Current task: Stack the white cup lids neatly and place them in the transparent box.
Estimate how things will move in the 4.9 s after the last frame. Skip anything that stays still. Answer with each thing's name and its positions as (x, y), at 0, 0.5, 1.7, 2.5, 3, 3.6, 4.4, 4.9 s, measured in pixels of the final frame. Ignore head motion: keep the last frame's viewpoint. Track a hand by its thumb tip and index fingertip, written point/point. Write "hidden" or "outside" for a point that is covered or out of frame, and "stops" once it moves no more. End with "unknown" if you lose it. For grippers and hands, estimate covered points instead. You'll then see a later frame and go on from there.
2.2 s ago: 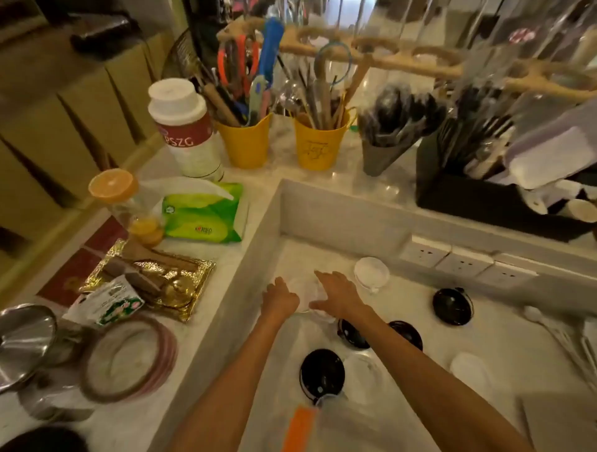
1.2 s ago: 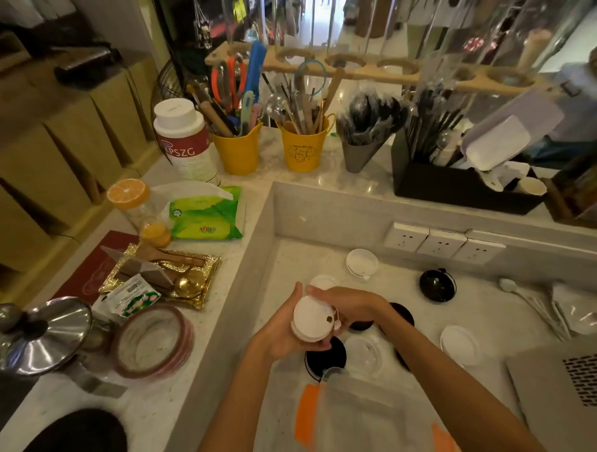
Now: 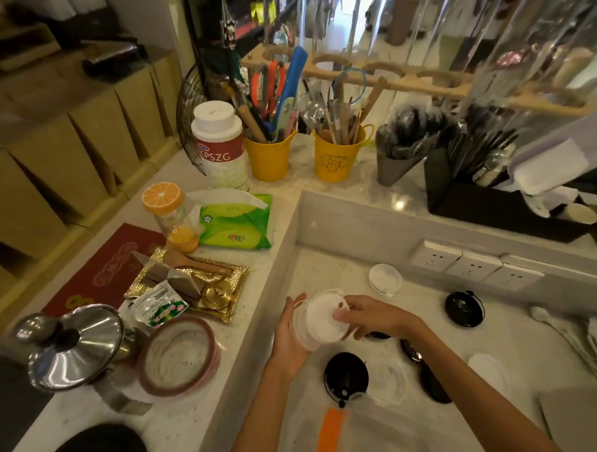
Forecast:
white cup lid: (326, 316) (340, 324) (322, 305) hidden hidden hidden hidden hidden
white cup lid: (385, 279) (385, 279) (385, 270) (372, 324) (367, 337) (334, 329) hidden hidden
white cup lid: (384, 382) (384, 382) (384, 382) (384, 382) (384, 382) (385, 381) (395, 355) (399, 355)
left hand: (296, 299)/(314, 298) (328, 297)/(339, 284) (317, 287)/(317, 278) (375, 303)/(373, 281) (372, 312)/(371, 291) (333, 309)/(330, 293) (368, 314)/(392, 305) (380, 316)/(396, 301)
right hand: (331, 311)/(329, 311) (342, 322)/(345, 318) (385, 278)/(390, 271) (381, 322)/(377, 317) (363, 343)/(365, 309) (395, 377)/(399, 366) (387, 373)/(400, 321) (384, 358)/(404, 328)

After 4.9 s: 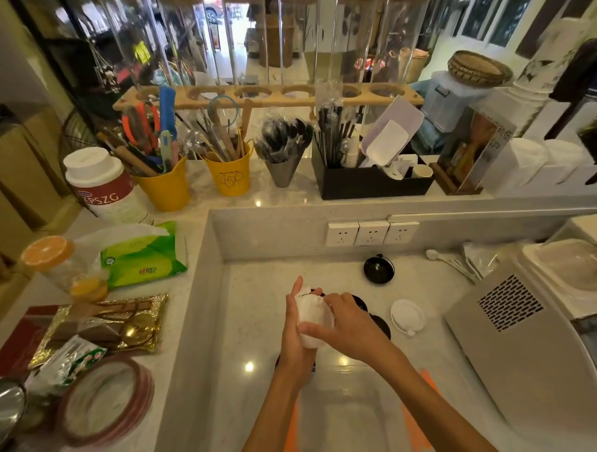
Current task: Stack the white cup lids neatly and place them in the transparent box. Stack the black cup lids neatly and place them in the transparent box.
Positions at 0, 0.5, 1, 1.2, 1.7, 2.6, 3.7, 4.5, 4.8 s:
white cup lid: (314, 320) (308, 303) (319, 314) (334, 323) hidden hidden hidden hidden hidden
white cup lid: (408, 316) (401, 316) (384, 303) (362, 330) (365, 347) (362, 368) (328, 436) stops
black cup lid: (299, 364) (299, 364) (299, 364) (299, 364) (299, 364) (299, 364) (299, 364) (297, 368) (288, 331)
left hand: (292, 294)/(305, 278) (286, 280)/(302, 277) (320, 293)/(313, 279) (340, 299)/(334, 281) (381, 330)/(354, 295) (337, 338)/(342, 321) (303, 394)/(307, 369) (283, 382)/(287, 380) (271, 338)/(273, 336)
right hand: (298, 325)/(318, 297) (398, 335)/(401, 301) (382, 307)/(382, 288) (359, 335)/(353, 303) (374, 337)/(359, 328) (359, 363)/(360, 324) (335, 427)/(341, 414) (315, 350)/(322, 358) (306, 316)/(305, 326)

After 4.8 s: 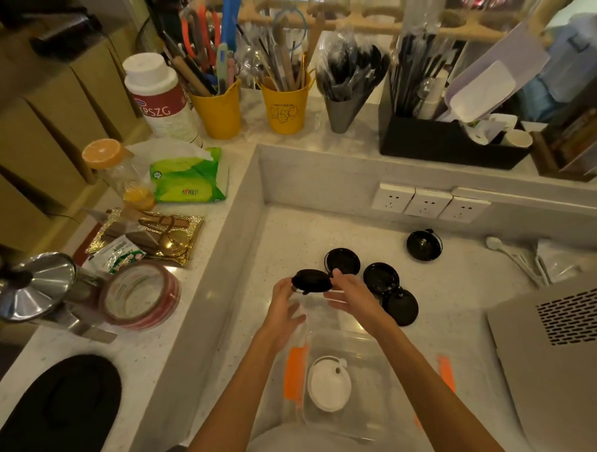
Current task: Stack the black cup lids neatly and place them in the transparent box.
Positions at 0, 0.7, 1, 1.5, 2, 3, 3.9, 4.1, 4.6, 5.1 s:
black cup lid: (312, 281) (294, 285) (275, 284) (308, 276) hidden hidden hidden hidden hidden hidden
black cup lid: (342, 262) (339, 262) (341, 258) (328, 280) (342, 289) (351, 282) (347, 280) hidden hidden hidden
black cup lid: (399, 307) (399, 307) (399, 307) (399, 307) (399, 307) (399, 307) (379, 283) (367, 287) (352, 294) (315, 281)
left hand: (294, 282)/(297, 282) (288, 264)/(303, 262) (274, 265)/(285, 265) (302, 249)/(328, 257) (340, 261)/(349, 260) (345, 256)/(364, 263) (344, 259)/(349, 257) (354, 259)/(373, 263) (343, 266)/(360, 274) (313, 256)/(325, 264)
right hand: (333, 272)/(329, 280) (339, 275)/(345, 247) (345, 271)/(348, 258) (344, 267)/(331, 264) (332, 302)/(345, 267) (341, 293)/(354, 259) (371, 287)/(387, 269) (357, 286)/(374, 268) (339, 306)/(348, 268) (385, 298)/(387, 274)

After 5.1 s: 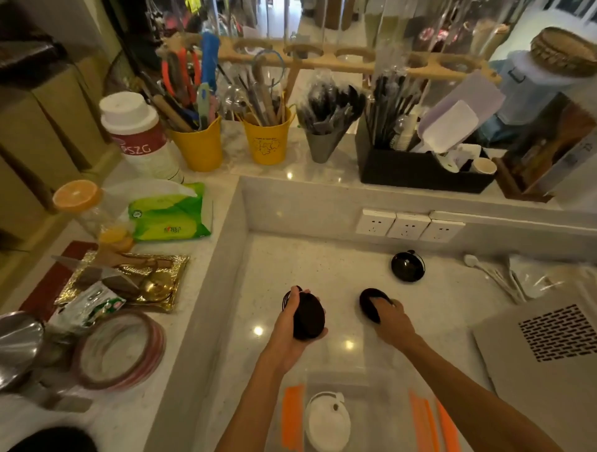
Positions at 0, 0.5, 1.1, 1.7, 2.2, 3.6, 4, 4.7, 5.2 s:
black cup lid: (375, 305) (349, 313) (359, 312) (360, 316) (350, 297) hidden hidden hidden hidden
black cup lid: (307, 316) (326, 321) hidden hidden hidden hidden hidden hidden hidden
black cup lid: (408, 267) (408, 267) (408, 267) (408, 267) (408, 267) (358, 333) (361, 339) (362, 357) (367, 361)
left hand: (303, 289)/(314, 296) (331, 287)/(346, 295) (366, 294)/(366, 286) (363, 294)/(368, 295) (362, 281)/(362, 279) (368, 328)/(368, 314) (367, 332)/(363, 315) (367, 347)/(370, 330) (359, 350)/(373, 339)
right hand: (375, 324)/(374, 298) (358, 318)/(349, 299) (361, 313)/(369, 298) (352, 322)/(371, 299) (376, 268)/(378, 258) (381, 340)/(382, 314) (375, 374)/(381, 319) (366, 397)/(379, 343) (375, 405)/(376, 337)

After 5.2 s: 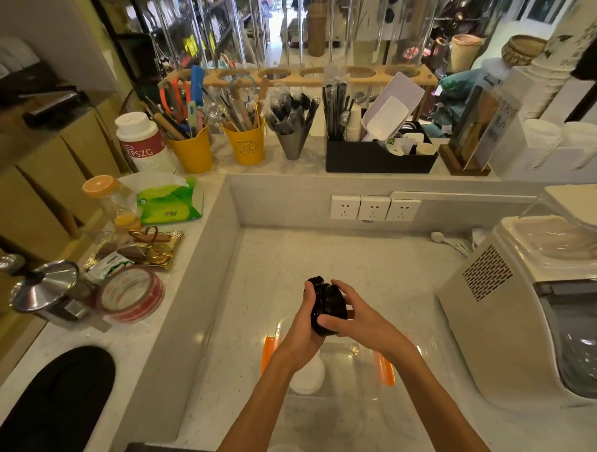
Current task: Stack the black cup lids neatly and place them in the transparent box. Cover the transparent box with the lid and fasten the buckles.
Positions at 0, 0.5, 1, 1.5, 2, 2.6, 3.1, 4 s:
white cup lid: (308, 375) (308, 375) hidden hidden hidden hidden (318, 365) (305, 368)
black cup lid: (329, 308) (346, 336) (339, 376) (337, 377) (336, 374) (337, 372) (335, 371) (343, 371)
left hand: (309, 284)/(329, 285) (319, 331)/(325, 326) (312, 376)/(311, 347) (310, 369)/(316, 340) (306, 373)/(315, 341) (306, 373)/(320, 345) (314, 375)/(314, 345) (281, 345)/(279, 318)
right hand: (317, 317)/(328, 279) (335, 359)/(337, 314) (357, 389)/(331, 350) (354, 387)/(329, 348) (344, 388)/(333, 347) (346, 377)/(337, 346) (337, 381)/(334, 343) (375, 347)/(374, 337)

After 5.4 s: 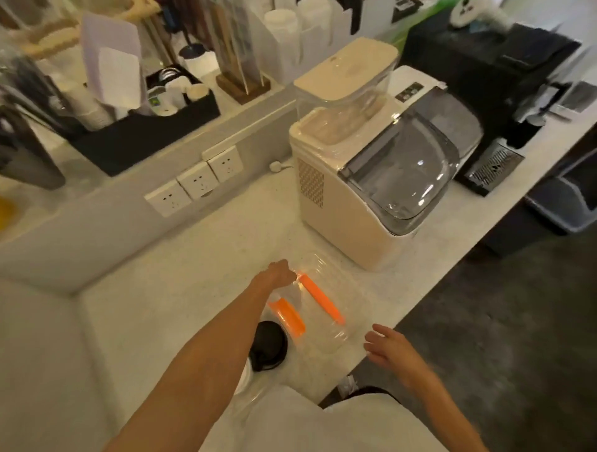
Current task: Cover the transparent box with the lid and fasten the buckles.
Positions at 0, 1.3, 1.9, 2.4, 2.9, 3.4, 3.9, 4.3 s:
transparent box with orange buckles: (257, 352) (257, 352) (255, 350) (250, 354) (251, 353) (245, 357) (234, 354) (225, 352)
transparent box lid with orange handle: (321, 298) (204, 349) (234, 358) (233, 360) (237, 356) (234, 357) (227, 351) (223, 347)
left hand: (293, 274)/(283, 261) (157, 386)/(143, 378) (191, 388)/(188, 384) (188, 390)/(187, 392) (188, 392)/(183, 395) (190, 389)/(189, 384) (184, 387)/(181, 378) (236, 420)/(223, 396)
right hand: (366, 339)/(372, 330) (241, 313)/(236, 287) (270, 324)/(261, 299) (266, 326)/(264, 323) (276, 329)/(279, 326) (275, 323)/(282, 340) (266, 331)/(265, 308) (293, 368)/(269, 333)

